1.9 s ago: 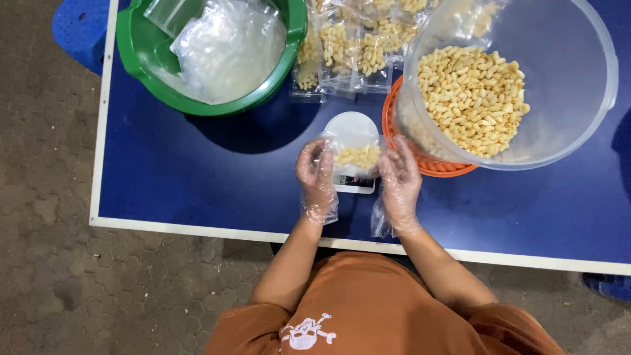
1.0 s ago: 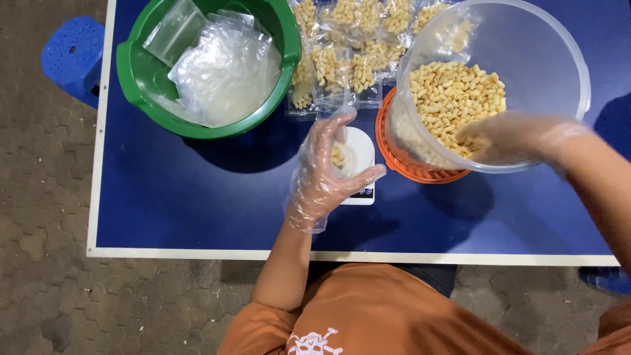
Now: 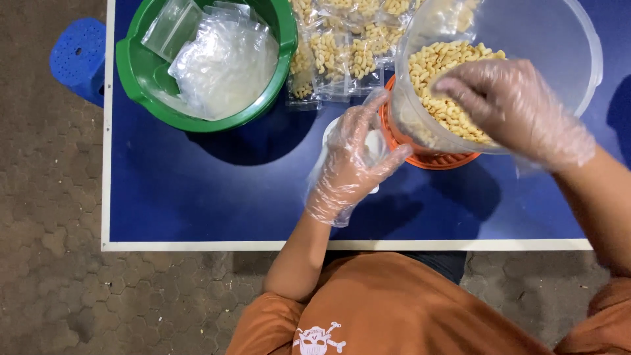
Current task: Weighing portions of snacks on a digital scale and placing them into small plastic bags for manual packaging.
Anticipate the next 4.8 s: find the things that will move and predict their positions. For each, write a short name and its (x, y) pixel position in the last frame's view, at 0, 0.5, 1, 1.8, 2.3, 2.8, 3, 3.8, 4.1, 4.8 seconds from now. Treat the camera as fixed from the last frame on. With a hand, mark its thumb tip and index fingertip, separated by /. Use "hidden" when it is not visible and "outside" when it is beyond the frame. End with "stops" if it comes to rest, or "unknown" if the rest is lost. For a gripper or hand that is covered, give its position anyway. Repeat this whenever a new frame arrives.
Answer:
small clear zip bag of snacks: (371, 144) (391, 148) (395, 149) (404, 158) (358, 144) (352, 141) stops
left hand: (409, 151)/(387, 96) (424, 151)/(401, 109) (428, 152)/(402, 86) (435, 158)/(419, 123) (319, 133)/(313, 112) (331, 140)/(316, 117) (313, 146)/(306, 121) (281, 152)/(292, 161) (288, 150)/(296, 159) (319, 142)/(320, 138)
right hand: (437, 87)/(438, 93) (417, 146)/(380, 99) (428, 138)/(405, 88) (402, 148)/(384, 87) (389, 162)/(394, 141) (380, 146)/(385, 131) (389, 140)/(381, 130) (402, 155)/(404, 176) (398, 151)/(404, 170) (393, 144)/(388, 148)

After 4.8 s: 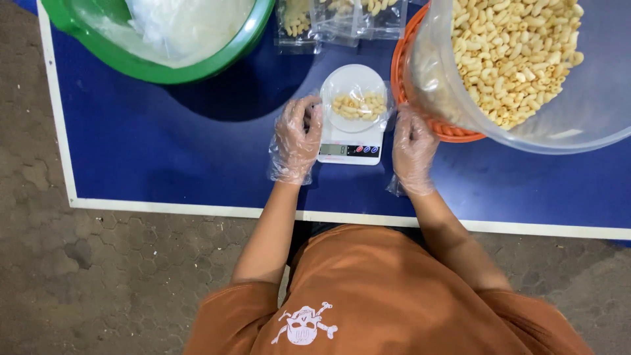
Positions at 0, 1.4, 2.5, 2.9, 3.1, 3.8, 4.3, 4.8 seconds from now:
small clear zip bag of snacks: (358, 106) (362, 151) (375, 182) (373, 194) (360, 159) outside outside outside
left hand: (316, 107)/(318, 100) (359, 156)/(357, 136) (375, 177)/(364, 173) (367, 175)/(357, 173) (334, 136)/(331, 143) (356, 9)/(351, 8) (323, 48)/(325, 18) (195, 21)/outside
right hand: (406, 111)/(399, 115) (354, 181)/(363, 126) (376, 175)/(377, 173) (364, 173)/(379, 170) (388, 139)/(406, 158) (399, 135)/(402, 157) stops

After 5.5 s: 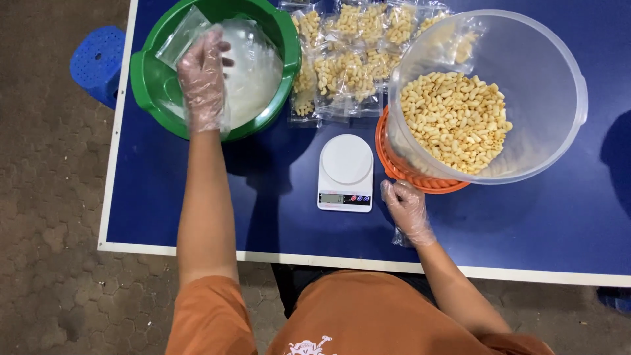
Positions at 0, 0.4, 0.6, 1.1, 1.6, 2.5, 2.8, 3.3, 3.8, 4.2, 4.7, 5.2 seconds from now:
small clear zip bag: (229, 59) (328, 112) (349, 129) (372, 164) (366, 183) (290, 225) (294, 214) (299, 192) (343, 184) (364, 222) (363, 238) (351, 245)
left hand: (216, 36)/(223, 30) (338, 105)/(326, 89) (359, 127)/(350, 106) (366, 183)/(368, 124) (404, 184)/(388, 164) (306, 233)/(296, 230) (304, 224)/(300, 219) (314, 198)/(305, 193) (368, 196)/(357, 181) (397, 241)/(393, 214) (385, 261)/(388, 243) (367, 260)/(365, 252)
right hand: (386, 184)/(394, 204) (381, 193)/(380, 189) (392, 207)/(406, 172) (385, 186)/(404, 163) (403, 214)/(412, 191) (411, 204)/(412, 198) (444, 177)/(441, 159) (442, 133)/(441, 125) (451, 118)/(443, 111) (367, 232)/(365, 227) (364, 244)/(360, 245) (360, 246)/(365, 256)

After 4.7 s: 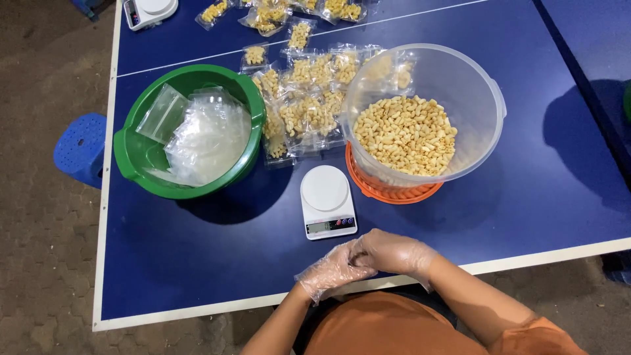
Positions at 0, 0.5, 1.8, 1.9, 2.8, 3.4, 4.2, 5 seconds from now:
small clear zip bag: (353, 258) (343, 267) (293, 265) (294, 265) (296, 258) (309, 231) (337, 207) (350, 193)
left hand: (377, 275)/(377, 257) (360, 279)/(357, 271) (314, 238)/(309, 243) (317, 241)/(311, 245) (318, 228)/(313, 204) (329, 235)/(316, 209) (360, 215)/(347, 190) (381, 197)/(347, 152)
right hand: (355, 264)/(352, 266) (352, 266)/(358, 275) (405, 162)/(400, 146) (404, 169)/(405, 184) (392, 170)/(404, 174) (379, 154)/(368, 139) (344, 204)/(327, 179) (376, 173)/(343, 142)

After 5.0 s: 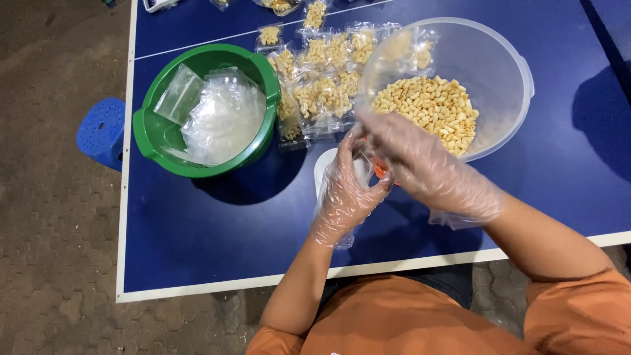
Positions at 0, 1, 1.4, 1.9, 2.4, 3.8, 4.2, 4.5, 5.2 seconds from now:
small clear zip bag: (364, 170) (359, 189) (347, 170) (354, 169) (358, 174) (362, 169) (360, 168) (334, 180) (330, 178)
left hand: (396, 174)/(361, 128) (386, 201)/(352, 142) (388, 169)/(357, 124) (392, 169)/(352, 117) (394, 177)/(356, 122) (396, 173)/(360, 122) (396, 172)/(356, 119) (362, 177)/(330, 139) (345, 175)/(318, 145)
right hand: (391, 147)/(358, 112) (416, 146)/(410, 148) (410, 104)/(410, 109) (364, 151)/(357, 154) (365, 160)/(332, 134) (379, 157)/(334, 134) (370, 127)/(347, 84) (409, 153)/(387, 125) (417, 131)/(407, 136)

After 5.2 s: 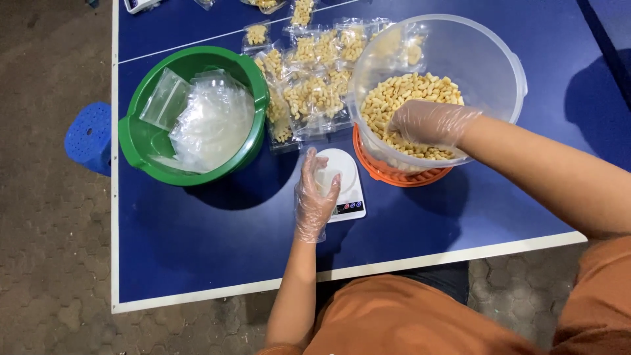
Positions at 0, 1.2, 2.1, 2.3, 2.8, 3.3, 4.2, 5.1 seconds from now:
small clear zip bag: (323, 181) (348, 197) (317, 182) (307, 174) (323, 176) (340, 175) (345, 174) (342, 179)
left hand: (339, 177)/(310, 148) (378, 196)/(364, 176) (343, 179)/(320, 153) (336, 168)/(301, 135) (355, 171)/(333, 139) (367, 173)/(352, 144) (379, 175)/(360, 152) (370, 177)/(354, 160)
right hand: (409, 131)/(400, 136) (355, 199)/(355, 200) (390, 124)/(385, 118) (414, 171)/(410, 163) (394, 121)/(393, 112) (389, 112)/(385, 106) (339, 145)/(315, 110) (341, 163)/(308, 144)

